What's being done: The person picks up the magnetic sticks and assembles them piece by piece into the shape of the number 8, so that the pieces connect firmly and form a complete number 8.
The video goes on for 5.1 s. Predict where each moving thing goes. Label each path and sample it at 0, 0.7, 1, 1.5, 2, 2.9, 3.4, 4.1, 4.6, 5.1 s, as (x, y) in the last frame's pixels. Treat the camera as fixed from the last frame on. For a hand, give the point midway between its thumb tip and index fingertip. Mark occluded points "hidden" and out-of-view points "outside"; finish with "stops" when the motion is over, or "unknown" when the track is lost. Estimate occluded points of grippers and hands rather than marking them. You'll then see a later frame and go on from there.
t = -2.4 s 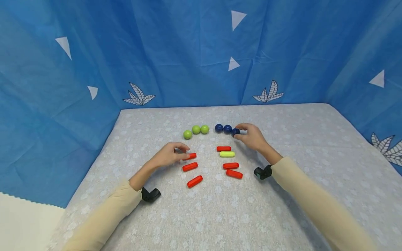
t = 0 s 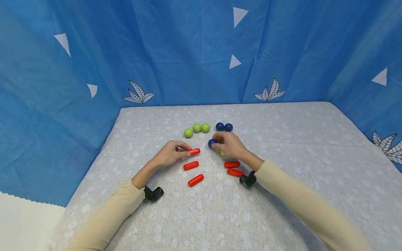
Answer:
red magnetic stick: (193, 152) (196, 150) (198, 148) (202, 145) stops
green magnetic ball: (188, 133) (188, 133) (188, 133) (188, 133) (188, 133) (188, 133) (189, 133) (188, 135) (189, 139) (188, 144)
left hand: (190, 153) (194, 151) (195, 149) (199, 146) (199, 146) (192, 137) (189, 129) (188, 134) (189, 139) (188, 144)

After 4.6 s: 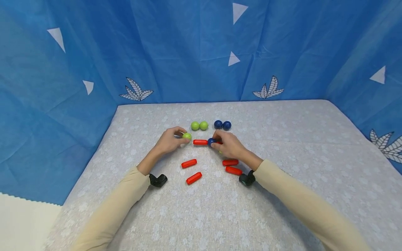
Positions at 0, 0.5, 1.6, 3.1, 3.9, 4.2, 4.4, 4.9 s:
red magnetic stick: (189, 163) (189, 163) (189, 163) (190, 164) (185, 154) (183, 152) (183, 153) (189, 153)
left hand: (188, 137) (186, 142) (188, 143) (191, 163) (186, 152) (183, 149) (183, 149) (188, 151)

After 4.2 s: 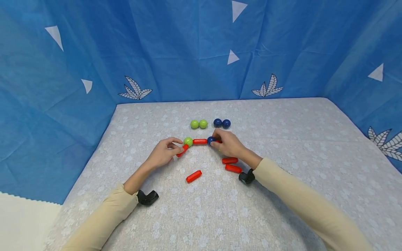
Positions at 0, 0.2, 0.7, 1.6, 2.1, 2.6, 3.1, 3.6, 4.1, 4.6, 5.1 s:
green magnetic ball: (195, 125) (195, 125) (195, 125) (195, 125) (195, 125) (195, 125) (194, 125) (194, 126) (192, 125) (190, 135) (190, 150)
left hand: (183, 147) (183, 147) (188, 149) (186, 146) (184, 136) (191, 124) (195, 124) (195, 125) (193, 125) (190, 135) (191, 150)

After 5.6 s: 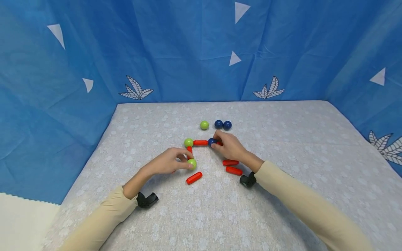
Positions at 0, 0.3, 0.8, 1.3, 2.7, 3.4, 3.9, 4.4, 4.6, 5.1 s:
yellow magnetic stick: hidden hidden hidden hidden hidden (226, 151) (226, 152) (223, 153) (217, 153) (202, 161)
right hand: (212, 144) (212, 144) (212, 144) (212, 144) (212, 144) (228, 152) (229, 154) (227, 155) (221, 156) (205, 163)

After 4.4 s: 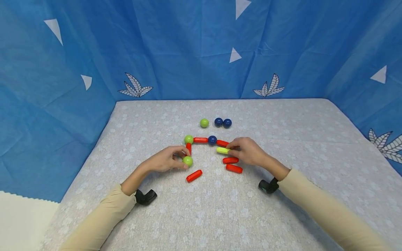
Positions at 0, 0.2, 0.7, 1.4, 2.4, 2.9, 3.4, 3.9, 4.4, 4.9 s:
yellow magnetic stick: (224, 151) (218, 151) (202, 159) stops
dark blue magnetic ball: (227, 123) (227, 123) (227, 123) (227, 123) (227, 123) (227, 123) (227, 123) (228, 123) (227, 123) (219, 143)
right hand: (227, 153) (221, 154) (205, 161) (203, 163) (218, 133) (228, 121) (228, 121) (228, 122) (228, 123) (219, 144)

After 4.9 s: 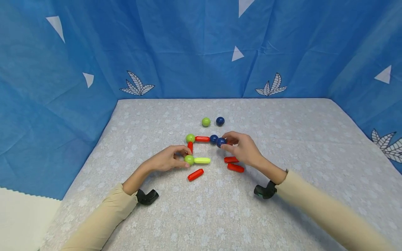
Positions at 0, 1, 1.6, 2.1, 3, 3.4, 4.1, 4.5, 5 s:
dark blue magnetic ball: (221, 142) (215, 160) stops
red magnetic stick: (229, 144) (229, 144) (229, 144) (229, 144) (225, 143) (223, 144) (219, 146) (217, 150) (216, 150)
right hand: (221, 143) (214, 163) (214, 164) (217, 154) (226, 144) (224, 144) (218, 147) (215, 150) (214, 151)

